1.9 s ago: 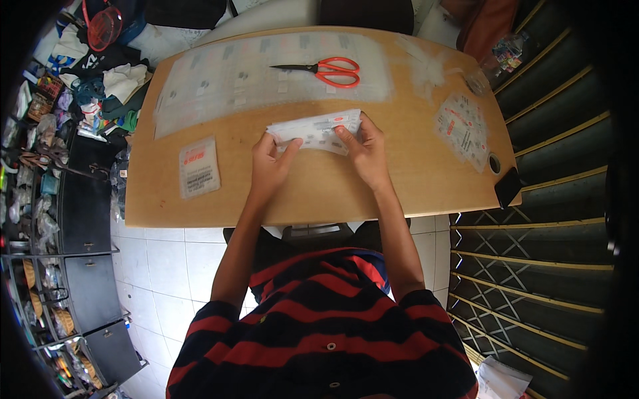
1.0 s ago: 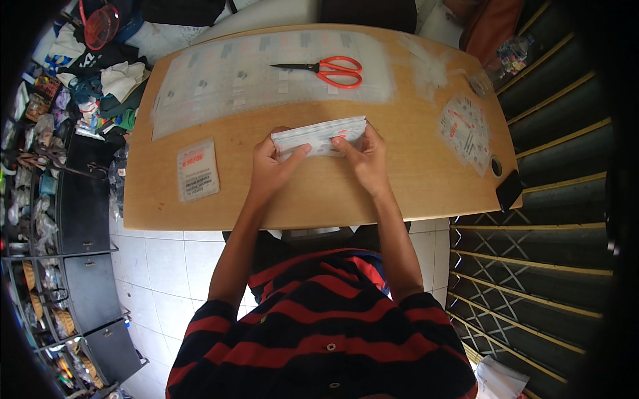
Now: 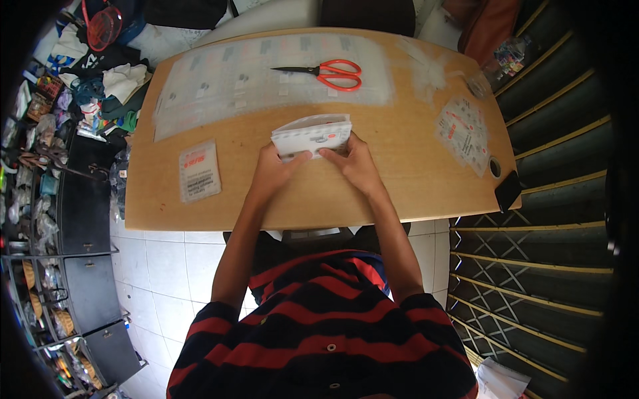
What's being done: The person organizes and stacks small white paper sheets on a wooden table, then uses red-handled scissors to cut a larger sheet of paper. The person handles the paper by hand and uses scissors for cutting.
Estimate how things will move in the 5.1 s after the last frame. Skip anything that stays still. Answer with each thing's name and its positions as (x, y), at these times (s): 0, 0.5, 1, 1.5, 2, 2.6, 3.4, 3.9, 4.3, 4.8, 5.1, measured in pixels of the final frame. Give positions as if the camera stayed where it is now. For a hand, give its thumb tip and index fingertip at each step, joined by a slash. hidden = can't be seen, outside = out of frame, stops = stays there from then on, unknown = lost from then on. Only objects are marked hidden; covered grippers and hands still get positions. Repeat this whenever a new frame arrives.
stack of picture-printed sheets: (312, 137) (312, 146) (311, 148) stops
stack of text-printed sheets: (200, 171) (200, 171) (200, 171) (200, 171) (200, 171) (201, 165) (251, 198) (262, 221) (252, 218) (241, 184) (244, 183)
left hand: (307, 153)/(302, 140) (305, 153)/(302, 147) (303, 154)/(300, 148) (306, 159)/(291, 132) (304, 153)/(282, 137) (222, 172)/(177, 151) (264, 219)/(229, 178) (264, 226)/(224, 198) (249, 218)/(243, 206) (242, 188)/(234, 179) (246, 187)/(239, 180)
right hand: (323, 147)/(326, 134) (325, 151)/(327, 143) (326, 151)/(329, 145) (328, 159)/(337, 140) (330, 156)/(342, 143) (348, 154)/(355, 139) (291, 246)/(284, 244) (275, 248)/(267, 242) (278, 238)/(278, 231) (265, 184)/(270, 179) (265, 183)/(269, 178)

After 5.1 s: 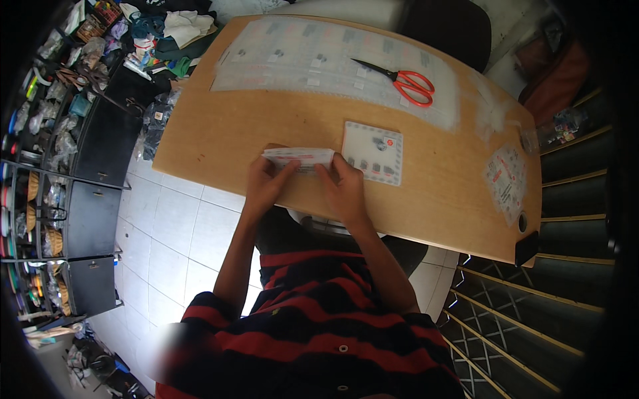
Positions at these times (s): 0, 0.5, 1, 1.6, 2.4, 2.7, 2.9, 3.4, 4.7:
stack of text-printed sheets: (299, 160) (300, 144) stops
translucent sheet with red logo: hidden hidden hidden hidden hidden hidden (395, 167) (349, 167) (378, 145)
sheet with red heading and text: hidden hidden hidden hidden (444, 185) (384, 183) (374, 198) (424, 190) (432, 209)
left hand: (297, 164)/(292, 155) (294, 147)/(287, 134) (287, 142)/(270, 116) (277, 132)/(265, 119) (380, 201)/(384, 178) (375, 197)/(371, 179) (363, 193)/(363, 178) (318, 153)/(321, 146) (352, 135)/(344, 130)
right hand: (317, 166)/(323, 162) (343, 166)/(348, 151) (448, 183)/(458, 173) (477, 178)/(502, 165) (435, 185)/(463, 174) (366, 202)/(412, 168) (381, 199)/(387, 187) (429, 193)/(425, 184) (434, 213)/(432, 204)

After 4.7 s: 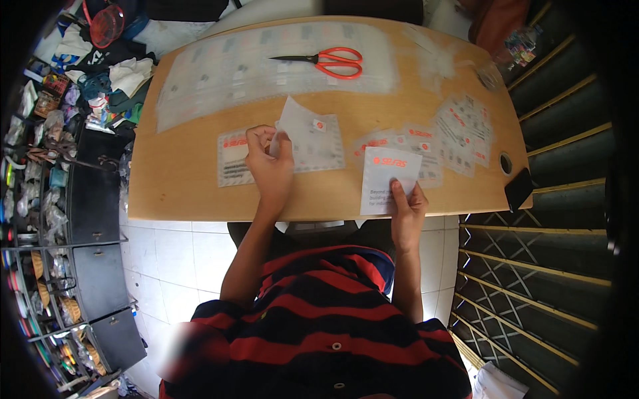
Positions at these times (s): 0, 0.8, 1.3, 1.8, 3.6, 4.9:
sheet with red heading and text: (389, 181) (350, 180) (240, 154) (241, 155) hidden hidden
sheet with red heading and text: hidden hidden (388, 162) (391, 155) (257, 146) (235, 156)
translucent sheet with red logo: hidden hidden hidden hidden (383, 160) (309, 143)
left hand: (282, 134)/(272, 131) (299, 178)/(296, 173) (225, 158)/(219, 153) (275, 183)/(272, 174) (251, 156)/(253, 153) (277, 137)/(272, 132)
right hand: (395, 183)/(392, 175) (364, 189)/(357, 183) (380, 179)/(400, 160) (389, 183)/(403, 167) (397, 190)/(394, 179) (380, 173)/(397, 154)

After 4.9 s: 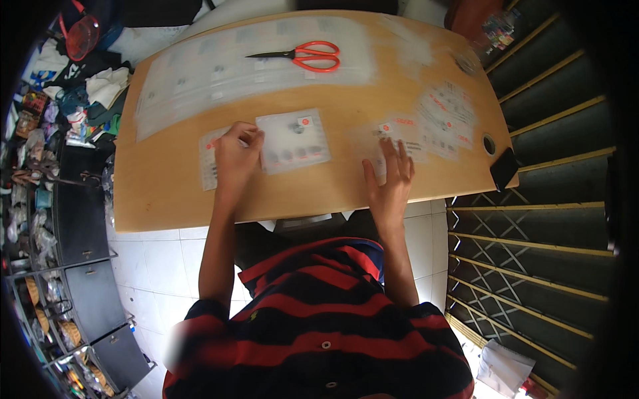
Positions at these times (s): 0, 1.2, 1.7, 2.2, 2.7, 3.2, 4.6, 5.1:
translucent sheet with red logo: (377, 145) (292, 136) (291, 137) (291, 137) (291, 137) hidden hidden hidden
sheet with red heading and text: (406, 138) (385, 140) (312, 147) (220, 148) (223, 153) (223, 153) (223, 153) hidden
translucent sheet with red logo: hidden hidden hidden hidden hidden (298, 150) (296, 131) (296, 131)
sheet with red heading and text: hidden hidden hidden hidden hidden (438, 118) (334, 146) (220, 145)
left hand: (260, 134)/(254, 130) (273, 137)/(262, 125) (302, 166)/(294, 147) (213, 153)/(197, 142) (213, 163)/(199, 151) (278, 140)/(274, 136) (302, 154)/(300, 146) (206, 148)/(203, 146)
right hand: (366, 163)/(382, 144) (375, 161)/(399, 144) (326, 175)/(338, 150) (424, 136)/(454, 128) (428, 126)/(448, 119) (313, 164)/(339, 125) (335, 173)/(348, 141) (423, 128)/(448, 119)

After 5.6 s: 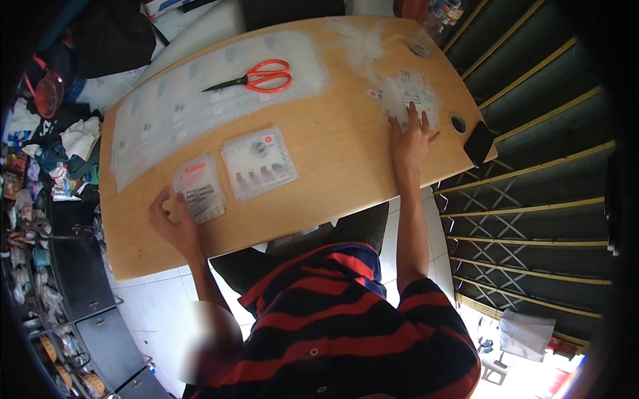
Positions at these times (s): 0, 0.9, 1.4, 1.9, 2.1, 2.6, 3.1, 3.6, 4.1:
translucent sheet with red logo: hidden hidden hidden (400, 107) (400, 107) (290, 168) (260, 166) (259, 157) (258, 159)
left hand: (182, 196)/(170, 189) (239, 162)/(222, 152) (239, 182)/(222, 164) (248, 189)/(239, 174) (248, 191)/(240, 176) (295, 177)/(290, 164) (251, 156)/(252, 141) (258, 153)/(252, 128) (285, 190)/(281, 171)
right hand: (388, 120)/(411, 103) (323, 142)/(332, 119) (408, 113)/(422, 105) (398, 104)/(413, 90) (396, 104)/(413, 91) (301, 188)/(316, 156) (292, 187)/(291, 186) (376, 130)/(386, 122) (408, 123)/(420, 106)

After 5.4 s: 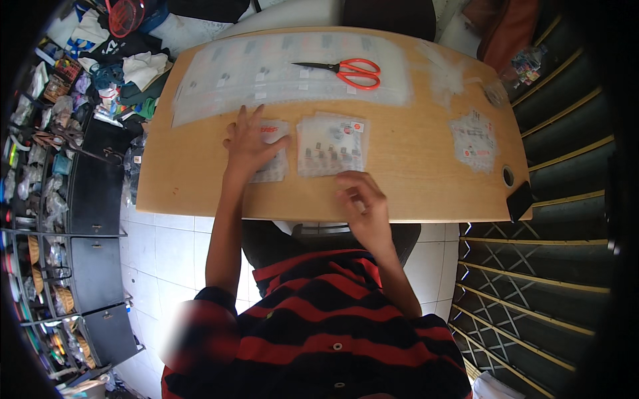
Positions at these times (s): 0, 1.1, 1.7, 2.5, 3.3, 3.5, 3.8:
translucent sheet with red logo: hidden (457, 135) (335, 172) (332, 143) stops
sheet with red heading and text: hidden hidden (473, 140) (474, 137) (354, 191) (296, 153) (263, 148)
left hand: (286, 143)/(257, 108) (304, 159)/(293, 131) (318, 167)/(305, 150) (313, 177)/(301, 157) (335, 184)/(339, 173) (279, 164)/(275, 153) (243, 158)/(227, 146)
right hand: (342, 194)/(342, 182) (463, 150)/(468, 138) (362, 174)/(364, 154) (457, 138)/(474, 130) (372, 194)/(360, 168) (379, 184)/(377, 153) (421, 160)/(428, 138)

